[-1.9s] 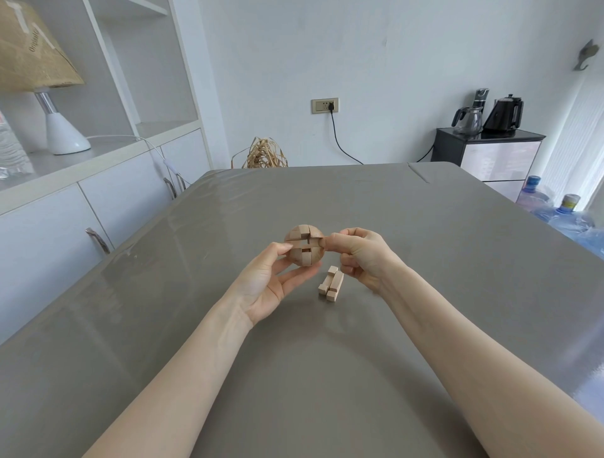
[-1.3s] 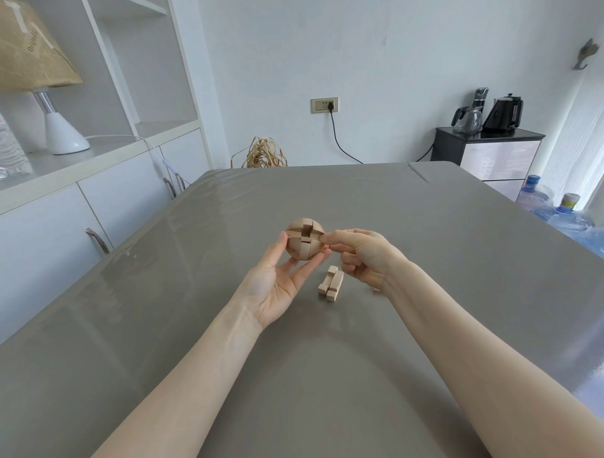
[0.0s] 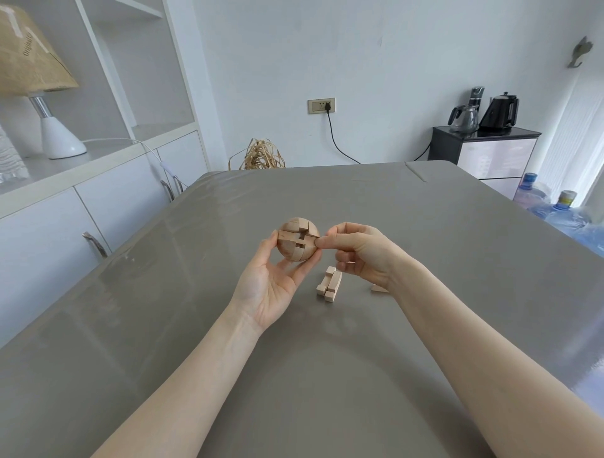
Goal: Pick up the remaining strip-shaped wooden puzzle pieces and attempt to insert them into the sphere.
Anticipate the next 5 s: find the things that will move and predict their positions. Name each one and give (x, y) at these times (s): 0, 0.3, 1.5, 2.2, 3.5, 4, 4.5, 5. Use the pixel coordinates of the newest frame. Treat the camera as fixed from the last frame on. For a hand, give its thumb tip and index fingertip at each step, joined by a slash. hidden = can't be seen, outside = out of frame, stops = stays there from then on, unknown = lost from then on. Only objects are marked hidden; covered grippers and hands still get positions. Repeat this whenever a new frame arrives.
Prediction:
notched wooden puzzle strip: (381, 289) (381, 289) (381, 289) (381, 289) (325, 248) (323, 239) (319, 238) (310, 245)
left hand: (282, 231)/(299, 229) (281, 230)/(298, 227) (280, 235)/(293, 235) (288, 241)/(300, 245) stops
right hand: (313, 247)/(331, 238) (314, 242)/(336, 231) (321, 247)/(330, 236) (383, 275)/(374, 273) (326, 268)/(323, 249) (313, 252)/(311, 226) (310, 248)/(314, 229) (318, 257)/(308, 232)

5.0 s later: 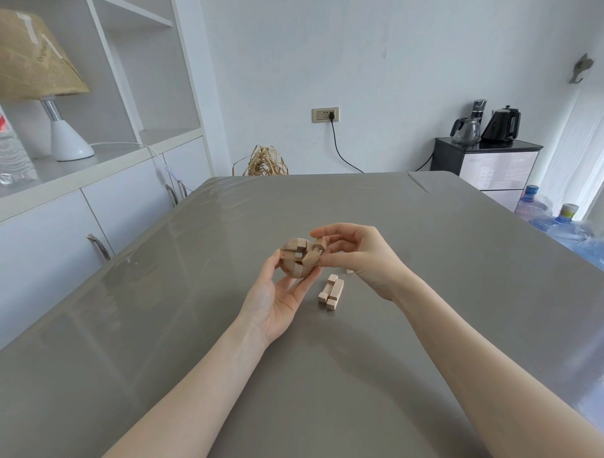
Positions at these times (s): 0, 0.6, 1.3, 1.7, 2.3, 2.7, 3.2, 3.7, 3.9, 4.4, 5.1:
notched wooden puzzle strip: (314, 253) (300, 247) (293, 252) (293, 252) (295, 256) (296, 256) (296, 256) hidden hidden hidden hidden
left hand: (288, 250)/(304, 251) (287, 250)/(303, 248) (286, 251)/(301, 249) (288, 250)/(305, 248) (290, 251)/(300, 251) (283, 249)/(299, 249) (279, 249)/(301, 253) (281, 248)/(295, 248) (278, 246)/(293, 245) (278, 246)/(292, 244) (281, 246)/(297, 248)
right hand: (321, 264)/(312, 239) (312, 248)/(313, 249) (301, 256)/(310, 261) (304, 259)/(310, 254) (310, 258)/(303, 256) (310, 257)/(301, 255) (311, 255)/(303, 252) (324, 244)/(317, 243) (341, 251)/(332, 249) (312, 301)/(315, 270) (317, 292)/(314, 275)

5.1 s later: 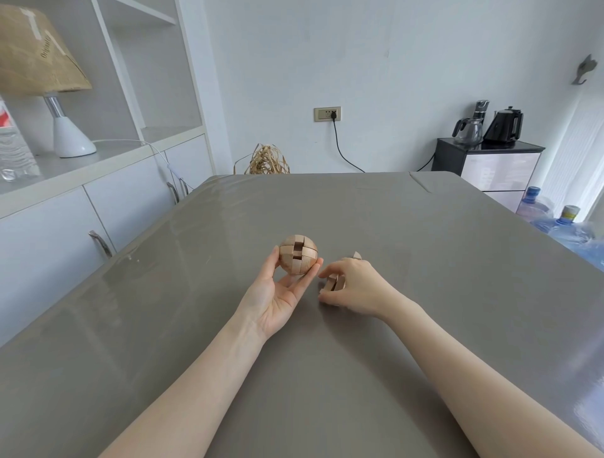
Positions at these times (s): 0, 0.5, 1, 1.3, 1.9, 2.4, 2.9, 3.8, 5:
wooden puzzle sphere: (298, 254) (302, 256) (307, 257) (311, 259) (313, 265) (312, 264) (316, 267) (315, 268) (306, 249)
left hand: (283, 244)/(300, 247) (290, 247)/(309, 249) (294, 248)/(310, 250) (303, 251)/(302, 262) (304, 259)/(305, 267) (302, 256)/(307, 261) (306, 259)/(308, 263) (309, 260)/(314, 270) (299, 250)/(303, 255)
right hand: (319, 291)/(316, 273) (318, 248)/(312, 232) (315, 256)/(320, 232) (318, 256)/(314, 238) (321, 263)/(314, 248) (319, 263)/(315, 250) (322, 264)/(318, 254) (324, 264)/(316, 251) (325, 263)/(318, 238)

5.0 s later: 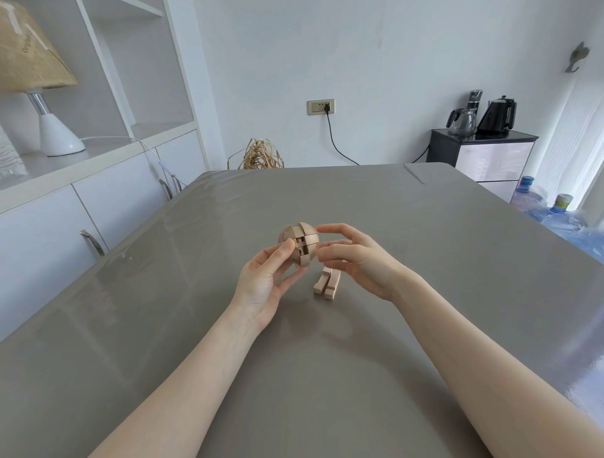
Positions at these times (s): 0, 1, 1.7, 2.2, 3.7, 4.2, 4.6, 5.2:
wooden puzzle sphere: (298, 244) (294, 247) (287, 250) (287, 254) (287, 258) (287, 257) (293, 258) (293, 248)
notched wooden puzzle strip: (322, 280) (336, 256) (318, 241) (305, 246) (303, 254) (302, 253) (302, 257) hidden
left hand: (292, 244)/(296, 249) (288, 245)/(294, 248) (284, 246)/(283, 254) (284, 249)/(282, 256) (287, 252)/(288, 259) (287, 251)/(291, 255) (292, 252)/(296, 255) (287, 245)/(294, 248)
right hand: (318, 256)/(311, 232) (323, 253)/(318, 258) (324, 242)/(316, 231) (312, 248)/(300, 240) (310, 258)/(295, 259) (311, 257)/(296, 261) (306, 263)/(290, 262) (304, 254)/(304, 235)

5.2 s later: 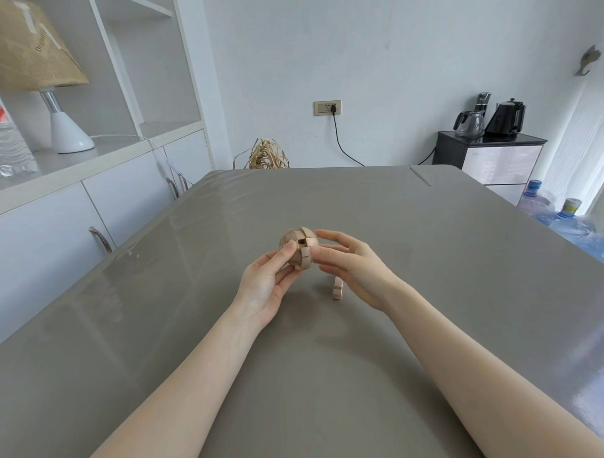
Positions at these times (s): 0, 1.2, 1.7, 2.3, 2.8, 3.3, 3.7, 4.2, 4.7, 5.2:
wooden puzzle sphere: (299, 247) (306, 245) (312, 251) stops
left hand: (294, 244)/(300, 247) (298, 245)/(303, 244) (302, 248)/(313, 248) (304, 251)/(309, 252) (304, 250)/(311, 252) (305, 253)/(312, 252) (303, 251)/(306, 250) stops
right hand: (310, 254)/(310, 235) (312, 273)/(313, 231) (303, 276)/(310, 217) (304, 272)/(313, 222) (303, 273)/(310, 221) (302, 276)/(307, 228) (321, 250)/(315, 232) (323, 255)/(312, 239) stops

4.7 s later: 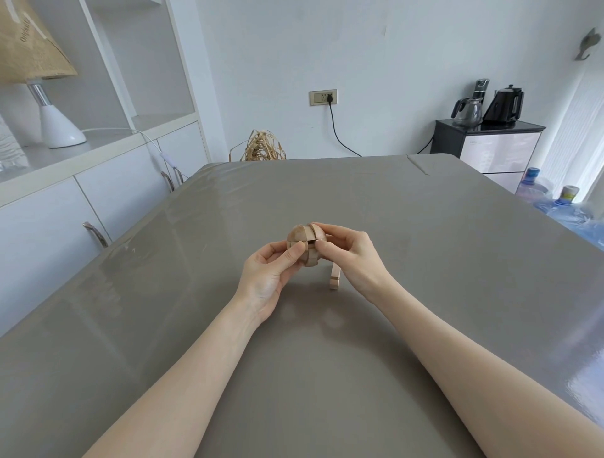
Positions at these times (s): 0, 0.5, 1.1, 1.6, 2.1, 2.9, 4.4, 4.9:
right hand: (318, 244)/(305, 229) (315, 246)/(307, 230) (324, 245)/(310, 228) (326, 247)/(312, 231) (326, 247)/(313, 234) (321, 250)/(313, 234) (299, 271)/(307, 218) (297, 271)/(302, 227)

